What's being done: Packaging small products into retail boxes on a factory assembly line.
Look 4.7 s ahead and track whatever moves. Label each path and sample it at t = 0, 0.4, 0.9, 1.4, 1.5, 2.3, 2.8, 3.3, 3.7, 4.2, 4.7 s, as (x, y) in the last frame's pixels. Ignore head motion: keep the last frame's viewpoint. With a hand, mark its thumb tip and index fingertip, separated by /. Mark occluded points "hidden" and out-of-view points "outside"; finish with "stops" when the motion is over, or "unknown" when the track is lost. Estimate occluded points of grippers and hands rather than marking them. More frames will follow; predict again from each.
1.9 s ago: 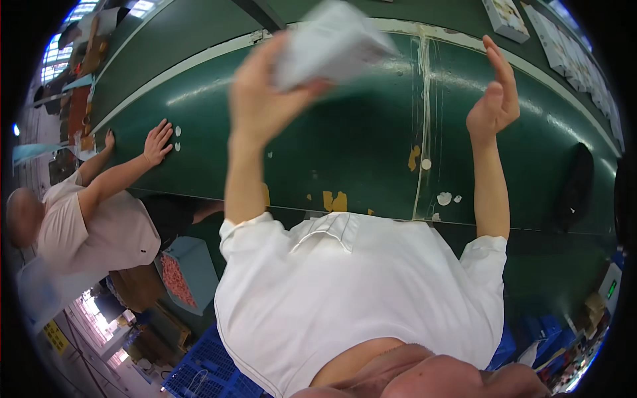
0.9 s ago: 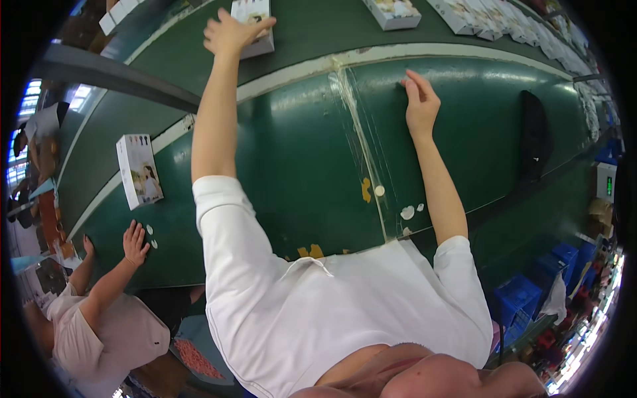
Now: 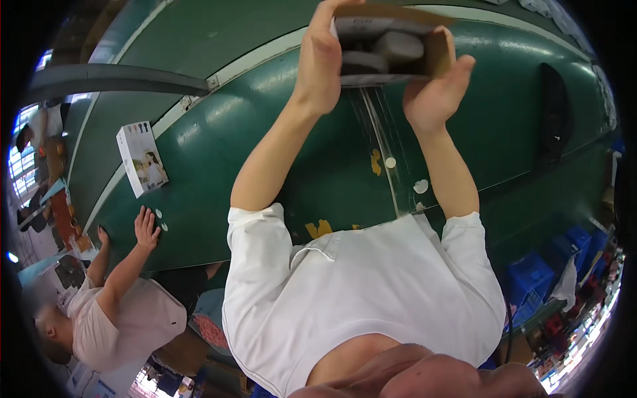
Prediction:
white printed retail box: (388, 48) (404, 101) (400, 140) (391, 128) (393, 126) (395, 98) (391, 106) (389, 107) (390, 104) (388, 116) (205, 112)
left hand: (316, 22)/(366, 0) (364, 104)/(361, 50) (407, 135)/(394, 122) (400, 160)/(383, 127) (399, 153)/(386, 128) (393, 132)/(383, 103) (393, 138)/(379, 107) (384, 129)/(377, 114) (384, 132)/(376, 118) (392, 160)/(377, 127) (218, 145)/(183, 137)
right hand: (477, 60)/(426, 15) (423, 89)/(425, 63) (394, 145)/(405, 96) (411, 143)/(406, 106) (406, 147)/(404, 112) (397, 125)/(411, 95) (406, 129)/(408, 98) (413, 125)/(404, 106) (415, 118)/(404, 100) (413, 143)/(408, 109) (430, 35)/(414, 16)

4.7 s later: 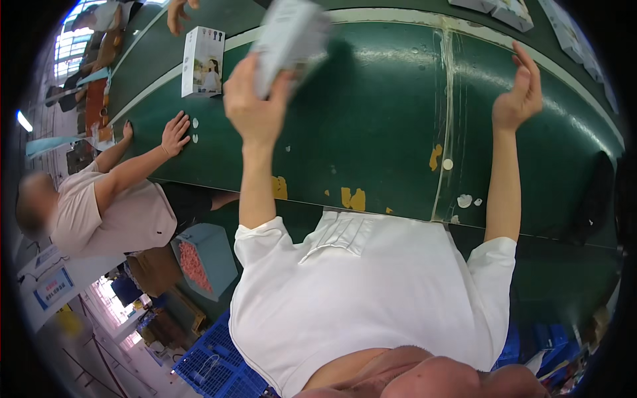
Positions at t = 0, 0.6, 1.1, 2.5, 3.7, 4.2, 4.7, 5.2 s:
white printed retail box: (291, 42) (198, 54) stops
white printed retail box: outside outside outside (483, 72) (453, 98) (241, 45) (215, 47) (215, 47)
left hand: (289, 79)/(258, 57) (262, 22)/(239, 2) outside (479, 94)/(472, 74) (450, 122)/(432, 55) (251, 54)/(231, 32) (272, 28)/(256, 12) outside
right hand: (524, 66)/(515, 44) (485, 40)/(485, 33) (481, 40)/(480, 34) (485, 100)/(488, 68) (501, 122)/(482, 76) (473, 51)/(470, 41) (463, 53)/(461, 43) (438, 51)/(443, 43)

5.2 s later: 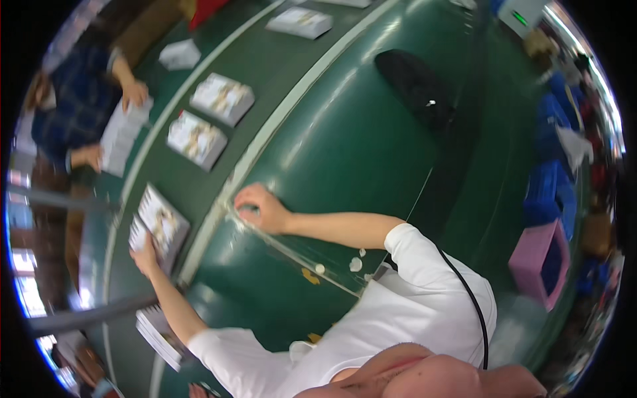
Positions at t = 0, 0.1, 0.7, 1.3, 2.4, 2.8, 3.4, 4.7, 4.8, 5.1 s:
white printed retail box: (142, 237) (143, 239) (174, 230) (255, 250) (278, 228) (174, 331) (158, 306) (165, 331) stops
white printed retail box: (165, 219) (165, 219) (165, 219) (165, 219) (165, 219) (165, 219) (165, 219) (126, 253) (111, 239) (143, 215)
left hand: (149, 231)/(130, 248) (150, 232)/(130, 247) (207, 233)/(151, 250) (243, 259)/(227, 247) (297, 248)/(253, 231) (194, 332)/(170, 342) (174, 314)/(156, 315) (140, 237)/(132, 264) (131, 229)/(123, 258) (194, 218)/(150, 254)
right hand: (242, 215)/(239, 207) (242, 215)/(240, 209) (218, 201)/(207, 191) (266, 243)/(247, 239) (283, 241)/(261, 217) (251, 191)/(231, 177) (254, 185)/(246, 180) (251, 180)/(246, 179) (251, 180)/(246, 178) (241, 191)/(228, 172)

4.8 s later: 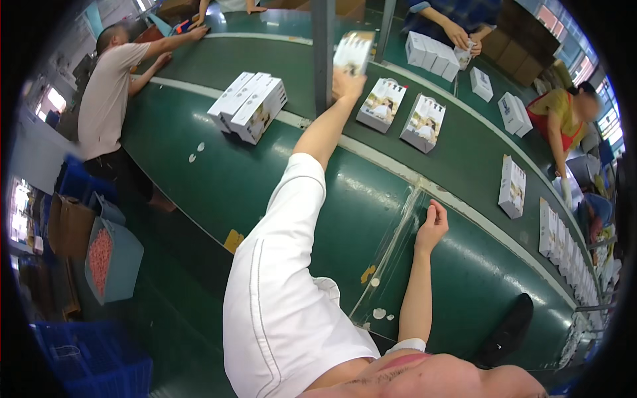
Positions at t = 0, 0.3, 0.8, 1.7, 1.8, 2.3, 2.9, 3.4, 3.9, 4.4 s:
white printed retail box: (352, 56) (414, 106) (423, 222) (417, 218) (418, 218) (420, 222) (408, 211) (405, 214) (372, 190) (282, 116)
left hand: (360, 77)/(327, 65) (412, 158)/(367, 106) (404, 208)/(417, 191) (413, 226)/(412, 218) (414, 226)/(413, 218) (412, 241)/(410, 223) (403, 236)/(401, 211) (399, 234)/(398, 214) (344, 212)/(341, 168) (277, 140)/(273, 116)
right hand: (431, 203)/(430, 198) (438, 201)/(445, 185) (438, 233)/(448, 216) (425, 230)/(428, 209) (426, 229)/(429, 209) (426, 235)/(428, 215) (407, 211)/(415, 197) (399, 212)/(411, 192) (426, 203)/(439, 177) (411, 193)/(415, 184)

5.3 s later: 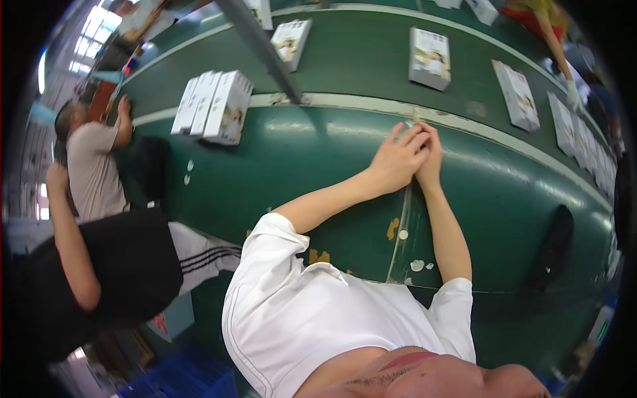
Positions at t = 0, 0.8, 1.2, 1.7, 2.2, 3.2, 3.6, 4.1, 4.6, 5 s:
white printed retail box: (429, 58) (416, 45) (446, 98) (438, 123) (443, 139) (432, 150) (433, 151) (437, 143) (419, 152) (433, 152)
left hand: (411, 162)/(422, 149) (431, 77)/(402, 43) (447, 150)/(439, 102) (425, 188)/(444, 189) (439, 119)/(442, 119) (451, 152)/(446, 144) (455, 156)/(447, 148) (455, 170)/(447, 149) (476, 191)/(471, 184) (445, 176)/(422, 117)
right hand: (411, 137)/(417, 123) (432, 129)/(435, 120) (460, 123)/(469, 107) (424, 135)/(453, 111) (481, 140)/(481, 121) (460, 149)/(458, 132) (462, 153)/(459, 135) (466, 144)/(460, 136) (454, 150)/(458, 133) (464, 153)/(456, 132)

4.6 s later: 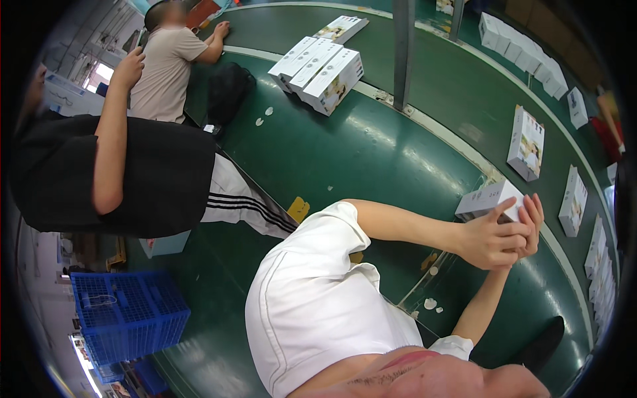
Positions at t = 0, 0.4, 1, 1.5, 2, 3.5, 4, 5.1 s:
white printed retail box: (493, 204) (503, 208) (384, 106) (364, 104) (366, 78) (356, 87) stops
white printed retail box: (527, 142) (527, 142) (527, 142) (527, 142) (527, 142) (530, 214) (516, 208) (540, 234)
left hand: (513, 261)/(512, 253) (496, 236)/(503, 178) (374, 132)/(364, 100) (356, 125)/(346, 100) (357, 92)/(351, 72) (505, 225)/(501, 157) (509, 203)/(516, 177) (501, 215)/(498, 203)
right hand: (513, 218)/(522, 206) (520, 224)/(520, 204) (521, 210)/(517, 193) (506, 199)/(502, 190) (502, 200)/(500, 193) (538, 225)/(536, 198) (525, 224)/(527, 221) (521, 219)/(520, 215)

